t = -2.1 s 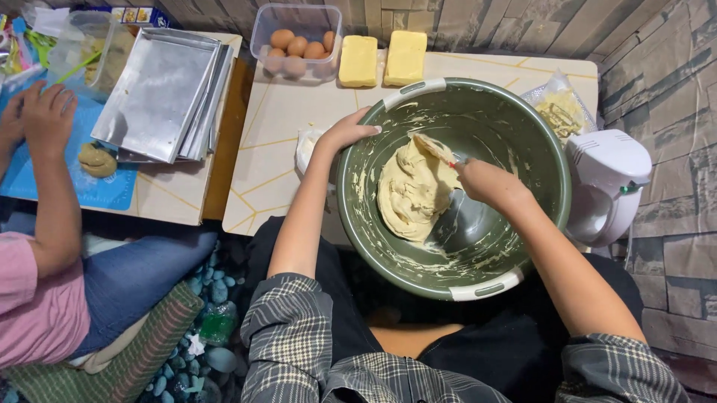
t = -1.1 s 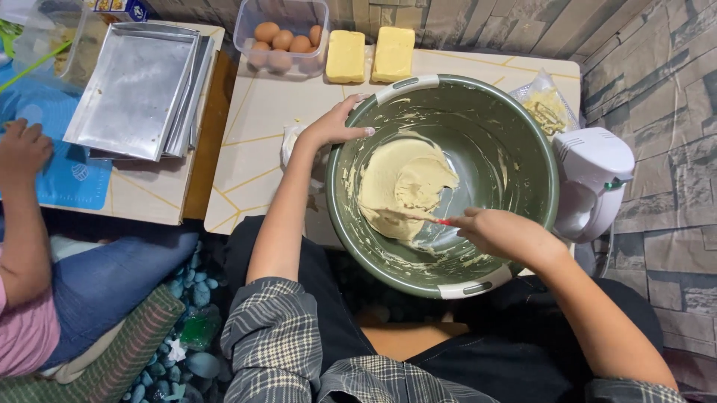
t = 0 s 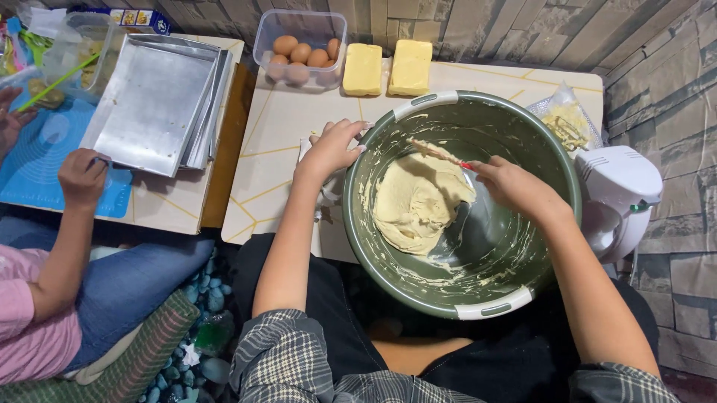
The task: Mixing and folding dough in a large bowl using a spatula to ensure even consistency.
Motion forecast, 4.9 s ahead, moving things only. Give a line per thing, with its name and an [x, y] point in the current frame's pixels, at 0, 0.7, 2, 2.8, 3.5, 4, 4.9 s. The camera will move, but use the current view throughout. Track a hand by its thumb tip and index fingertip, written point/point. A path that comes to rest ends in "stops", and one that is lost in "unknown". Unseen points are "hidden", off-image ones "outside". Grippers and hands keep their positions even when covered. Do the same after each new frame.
red spatula: [464, 165] [459, 148] [431, 178] [451, 166] [436, 177] [431, 194] [485, 179]
right hand: [481, 181]/[472, 168] [479, 163]/[468, 152] [445, 181]/[427, 180] [465, 171]/[446, 165] [447, 181]/[430, 180] [442, 197]/[423, 195] [498, 188]/[481, 178]

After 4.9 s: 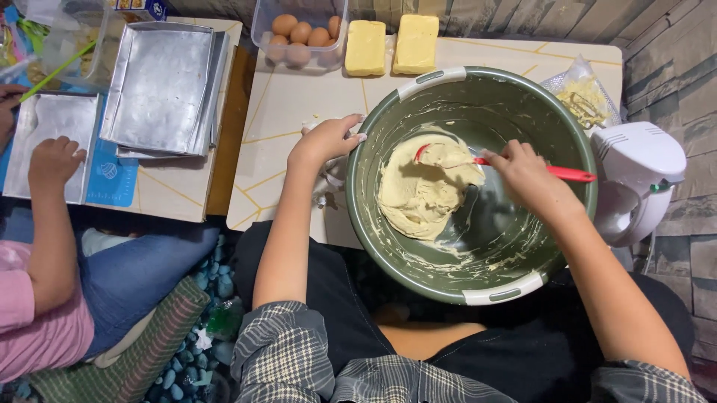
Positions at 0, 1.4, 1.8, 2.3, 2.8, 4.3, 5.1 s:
red spatula: [493, 162] [461, 213] [484, 192] [487, 157] [447, 189] [463, 162] [440, 210]
left hand: [359, 137]/[363, 119] [360, 136]/[364, 118] [374, 129]/[367, 109] [361, 120]/[353, 100] [371, 110]/[358, 89] [361, 135]/[357, 127] [361, 131]/[360, 127]
right hand: [506, 171]/[488, 161] [474, 220]/[473, 223] [505, 203]/[511, 220] [508, 177]/[506, 164] [463, 207]/[457, 193] [477, 182]/[472, 166] [477, 231]/[449, 211]

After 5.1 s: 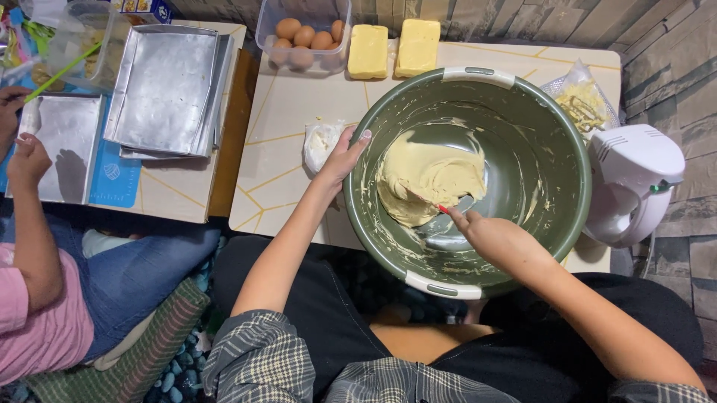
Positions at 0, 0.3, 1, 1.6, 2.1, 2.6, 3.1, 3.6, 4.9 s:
red spatula: [446, 210] [495, 198] [504, 186] [467, 180] [452, 168] [432, 177] [435, 218] [522, 183] [500, 195]
right hand: [483, 231]/[456, 212] [530, 227]/[506, 196] [542, 205]/[522, 198] [480, 194]/[478, 187] [463, 174]/[458, 168] [461, 200]/[441, 178] [475, 238]/[445, 217] [557, 225]/[539, 186] [502, 203]/[526, 218]

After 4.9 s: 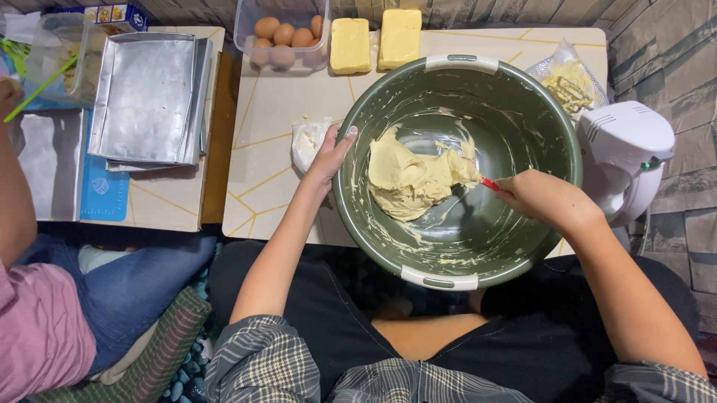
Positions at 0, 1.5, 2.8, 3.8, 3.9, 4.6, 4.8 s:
red spatula: [490, 184] [442, 152] [426, 203] [445, 176] [442, 176] [420, 210] [423, 223]
right hand: [493, 191]/[517, 205] [464, 164]/[470, 166] [459, 224]/[447, 204] [488, 211]/[472, 192] [483, 213]/[467, 193] [467, 245]/[442, 217] [478, 254]/[446, 227]

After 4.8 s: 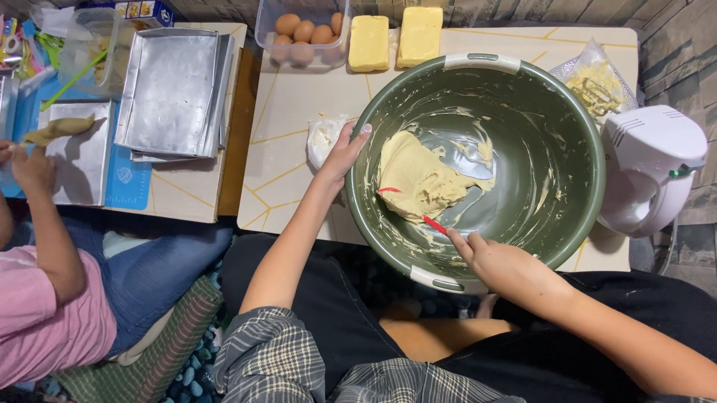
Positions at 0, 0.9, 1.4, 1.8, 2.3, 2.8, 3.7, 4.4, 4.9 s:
red spatula: [434, 224] [566, 173] [550, 179] [514, 150] [467, 150] [550, 190] [471, 170] [438, 168] [433, 215]
right hand: [489, 258]/[458, 229] [609, 183]/[605, 174] [566, 192]/[583, 188] [531, 159]/[539, 162] [494, 166]/[486, 155] [584, 197]/[584, 201] [484, 192]/[491, 177] [465, 192]/[455, 174] [469, 237]/[451, 214]

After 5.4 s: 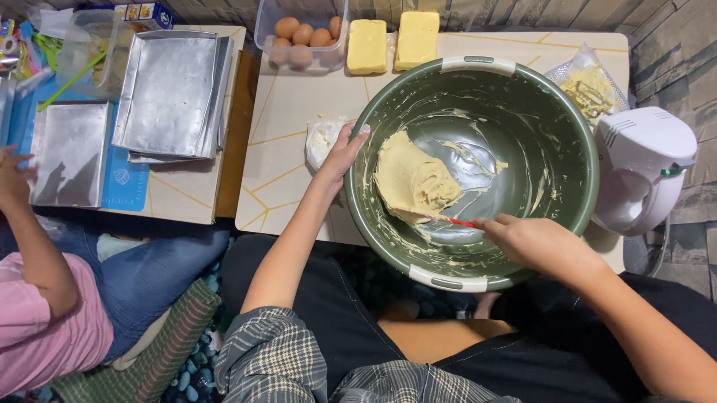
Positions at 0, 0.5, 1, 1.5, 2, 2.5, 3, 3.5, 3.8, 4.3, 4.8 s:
red spatula: [456, 222] [447, 179] [467, 152] [501, 144] [481, 145] [448, 170] [449, 225] [470, 177] [475, 155] [504, 142] [531, 136]
right hand: [496, 240]/[478, 218] [465, 186]/[480, 187] [481, 162]/[497, 167] [527, 154]/[553, 169] [500, 158]/[504, 162] [467, 190]/[470, 187] [476, 239]/[484, 239] [492, 184]/[492, 178] [498, 162]/[503, 161] [531, 150]/[541, 158] [544, 162]/[575, 177]

